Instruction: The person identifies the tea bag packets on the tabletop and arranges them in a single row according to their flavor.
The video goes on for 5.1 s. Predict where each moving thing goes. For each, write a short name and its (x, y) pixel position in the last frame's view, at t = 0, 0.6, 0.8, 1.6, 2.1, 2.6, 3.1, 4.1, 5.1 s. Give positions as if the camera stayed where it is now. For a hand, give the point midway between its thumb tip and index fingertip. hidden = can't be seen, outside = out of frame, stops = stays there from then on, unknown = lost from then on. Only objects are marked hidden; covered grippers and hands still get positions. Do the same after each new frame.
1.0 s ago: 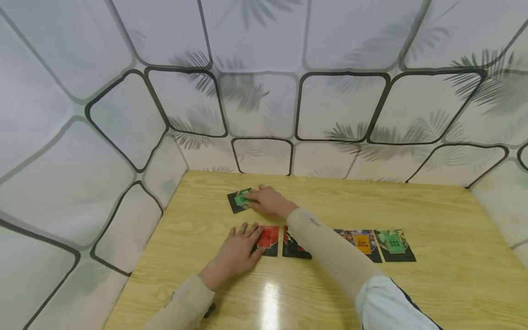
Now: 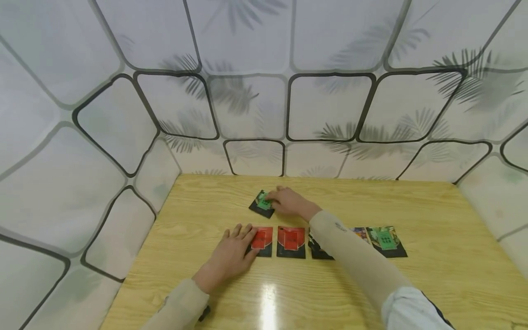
green and black tea bag packet: (264, 204) (267, 203) (271, 203) (295, 206) (310, 205) (321, 203) (333, 204) (353, 203) (383, 206)
right hand: (268, 200) (268, 204) (272, 205) (296, 208) (311, 206) (323, 205) (335, 205) (352, 203) (384, 207)

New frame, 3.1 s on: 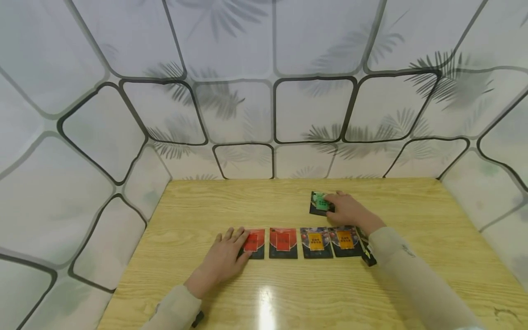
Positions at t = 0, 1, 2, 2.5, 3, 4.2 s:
green and black tea bag packet: (323, 204) (341, 202) (370, 204) (383, 208) (394, 217) (404, 232)
right hand: (324, 205) (341, 203) (372, 204) (386, 210) (398, 218) (408, 233)

